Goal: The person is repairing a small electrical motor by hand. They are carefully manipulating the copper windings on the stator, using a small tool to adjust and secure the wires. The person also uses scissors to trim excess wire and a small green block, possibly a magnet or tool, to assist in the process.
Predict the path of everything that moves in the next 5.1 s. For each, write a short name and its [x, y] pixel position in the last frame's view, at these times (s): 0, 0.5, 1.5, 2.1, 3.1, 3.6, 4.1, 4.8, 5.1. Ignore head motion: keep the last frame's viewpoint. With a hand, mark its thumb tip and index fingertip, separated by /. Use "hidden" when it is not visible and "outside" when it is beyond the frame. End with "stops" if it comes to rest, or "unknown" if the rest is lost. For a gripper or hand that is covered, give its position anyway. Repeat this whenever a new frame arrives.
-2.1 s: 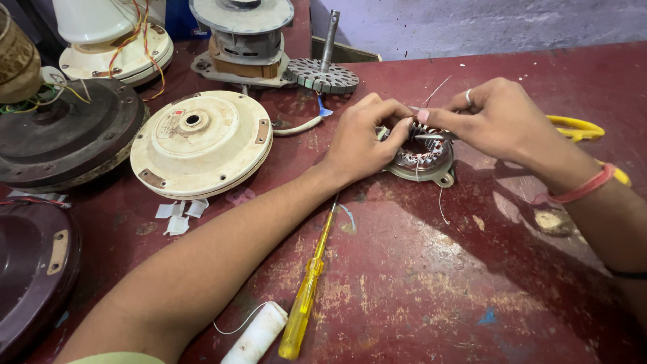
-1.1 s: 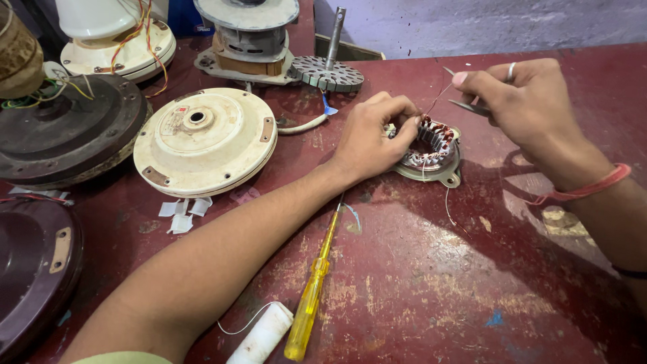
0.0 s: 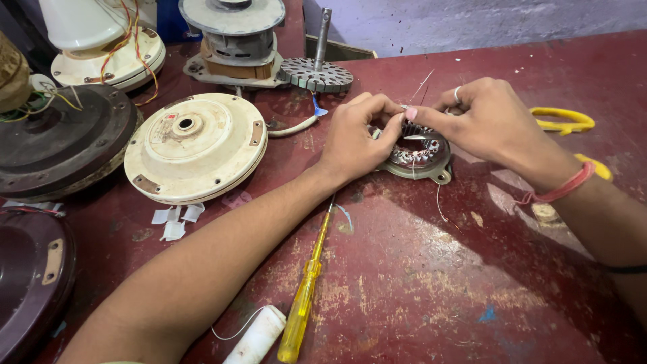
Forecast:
motor stator with copper windings: [417, 151] [416, 144] [414, 148] [398, 163] [400, 163] stops
yellow-handled scissors: [541, 121] [572, 123] [599, 144] [545, 127] [543, 116] [566, 127] [569, 111] [568, 109] [561, 113]
left hand: [400, 117]/[397, 114] [399, 119]/[397, 117] [395, 136]/[365, 138] [397, 135]/[401, 128] [406, 116]/[410, 112] stops
right hand: [416, 113]/[436, 118] [447, 68]/[455, 91] [432, 117]/[468, 141] [418, 122]/[442, 127] [418, 115]/[443, 121] [435, 94]/[445, 110] [434, 104]/[455, 113] [436, 93]/[448, 105] [477, 50]/[476, 73]

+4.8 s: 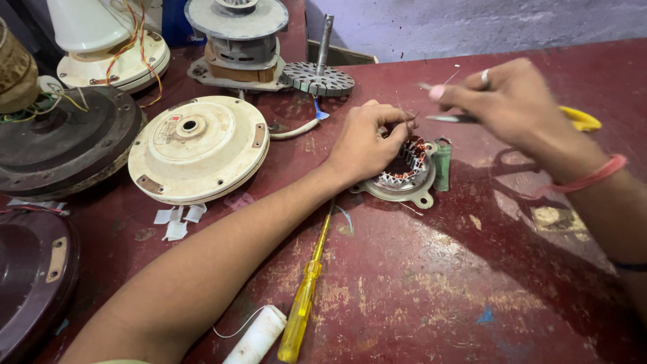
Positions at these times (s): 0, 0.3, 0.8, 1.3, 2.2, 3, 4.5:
motor stator with copper windings: [403, 169] [403, 169] [402, 167] [403, 167] [416, 165] [408, 159] [404, 161]
yellow-handled scissors: [566, 115] [559, 119] [548, 125] [559, 124] [570, 147] [565, 151] hidden
left hand: [408, 124]/[412, 120] [407, 125]/[411, 119] [408, 124]/[409, 119] [407, 122]/[410, 119] [420, 132]/[410, 136] [409, 113]/[410, 106] [417, 130]/[418, 123]
right hand: [437, 97]/[449, 110] [477, 57]/[476, 79] [424, 117]/[440, 125] [521, 29]/[513, 62] [452, 110]/[466, 118] [446, 115]/[462, 124] [587, 24]/[570, 64]

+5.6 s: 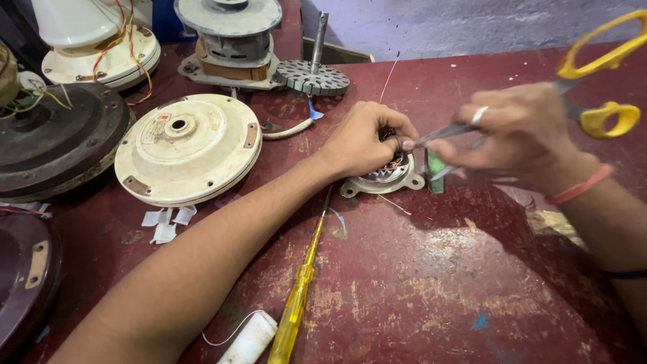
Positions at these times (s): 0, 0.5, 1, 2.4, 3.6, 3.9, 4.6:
motor stator with copper windings: [385, 169] [394, 167] [398, 164] [404, 156] [398, 144] stops
yellow-handled scissors: [563, 96] [495, 103] [533, 158] [580, 117] [587, 88] [529, 109] [521, 104]
left hand: [405, 141]/[415, 140] [405, 123]/[405, 117] [409, 123]/[409, 118] [404, 174]/[398, 119] [398, 143]/[404, 137] [397, 147]/[409, 136] [392, 148]/[409, 139]
right hand: [435, 152]/[469, 137] [509, 83]/[519, 105] [421, 118]/[439, 130] [454, 128]/[482, 118] [441, 151]/[472, 133] [475, 128]/[502, 101] [412, 153]/[433, 137]

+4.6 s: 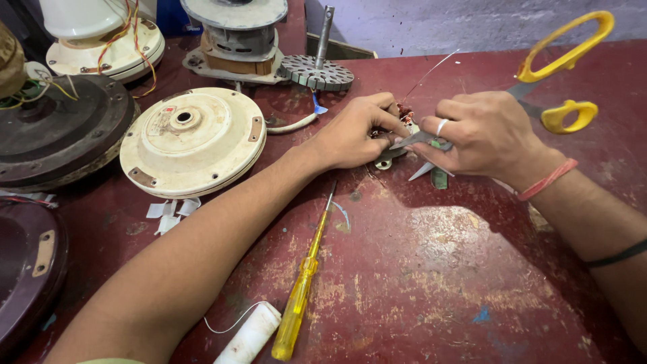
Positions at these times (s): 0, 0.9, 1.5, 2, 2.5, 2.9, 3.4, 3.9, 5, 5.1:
motor stator with copper windings: [396, 140] [404, 135] [399, 139] [393, 134] [397, 132] [398, 130] [403, 136] [380, 140] [377, 153] [378, 152]
yellow-handled scissors: [522, 99] [526, 83] [542, 92] [527, 92] [586, 82] [523, 94] [611, 134] [523, 91] [576, 151] [569, 150]
left hand: [393, 143]/[411, 135] [408, 131]/[412, 121] [395, 140]/[413, 131] [384, 142]/[404, 134] [388, 137]/[397, 136] [393, 145]/[410, 125] [413, 138]/[417, 103] [369, 107]/[378, 70] [380, 128]/[386, 104] [382, 126]/[392, 102]
right hand: [413, 148]/[434, 132] [514, 64]/[526, 77] [422, 146]/[438, 120] [408, 154]/[432, 125] [446, 160]/[468, 127] [525, 48]/[526, 73] [493, 78]/[504, 95] [526, 72]/[528, 94] [453, 128]/[479, 145] [453, 126]/[471, 132]

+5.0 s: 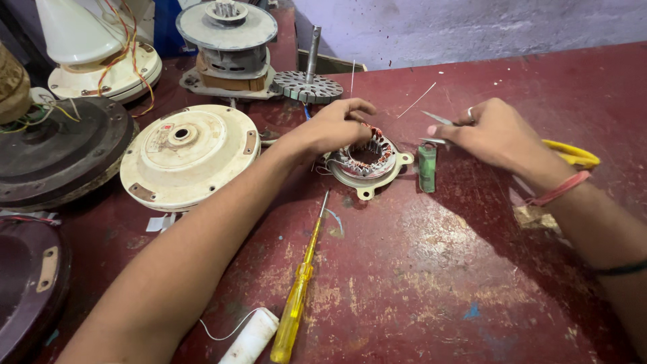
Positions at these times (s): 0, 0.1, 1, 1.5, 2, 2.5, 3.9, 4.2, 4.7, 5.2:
motor stator with copper windings: [365, 161] [365, 160] [387, 141] [391, 143] [399, 148] [410, 150] [392, 134] [399, 134] [399, 135] [382, 131]
yellow-handled scissors: [551, 152] [543, 152] [457, 119] [462, 123] [484, 119] [592, 185] hidden [571, 86] [557, 86] [561, 68]
left hand: [366, 137]/[371, 114] [367, 135]/[377, 112] [399, 108]/[399, 95] [415, 111]/[415, 102] [411, 114]/[417, 108] [422, 112]/[424, 108] [401, 115]/[410, 102] [403, 133]/[419, 121] [402, 137]/[420, 128] [387, 105]/[387, 96]
right hand: [436, 135]/[462, 149] [436, 133]/[453, 137] [422, 107]/[429, 92] [425, 104]/[423, 94] [440, 99]/[436, 93] [502, 60]/[501, 59] [538, 46]/[542, 40] [436, 133]/[445, 104] [424, 139]/[432, 119] [520, 48]/[524, 49]

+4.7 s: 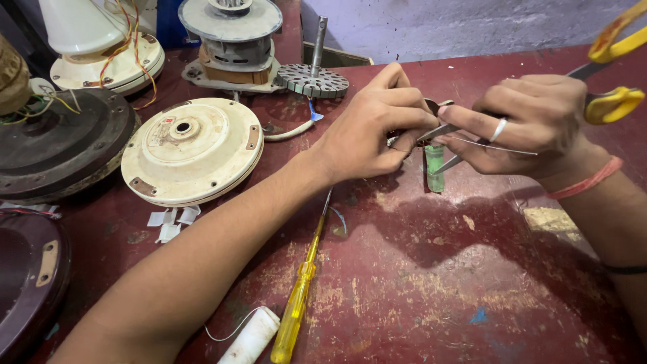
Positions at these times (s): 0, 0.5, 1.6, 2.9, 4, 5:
motor stator with copper windings: [412, 132] [395, 129] [404, 128] [391, 190] [397, 180] [409, 123]
yellow-handled scissors: [584, 83] [588, 64] [570, 158] [477, 137] [488, 137] [551, 165]
left hand: [416, 135]/[434, 126] [401, 101]/[401, 91] [416, 117]/[420, 103] [412, 166]/[419, 155] [421, 149]/[418, 147] [420, 119]/[416, 113]
right hand: [439, 137]/[448, 117] [545, 42]/[547, 44] [565, 44]/[545, 56] [433, 153]/[429, 130] [453, 119]/[453, 125] [432, 111]/[427, 121]

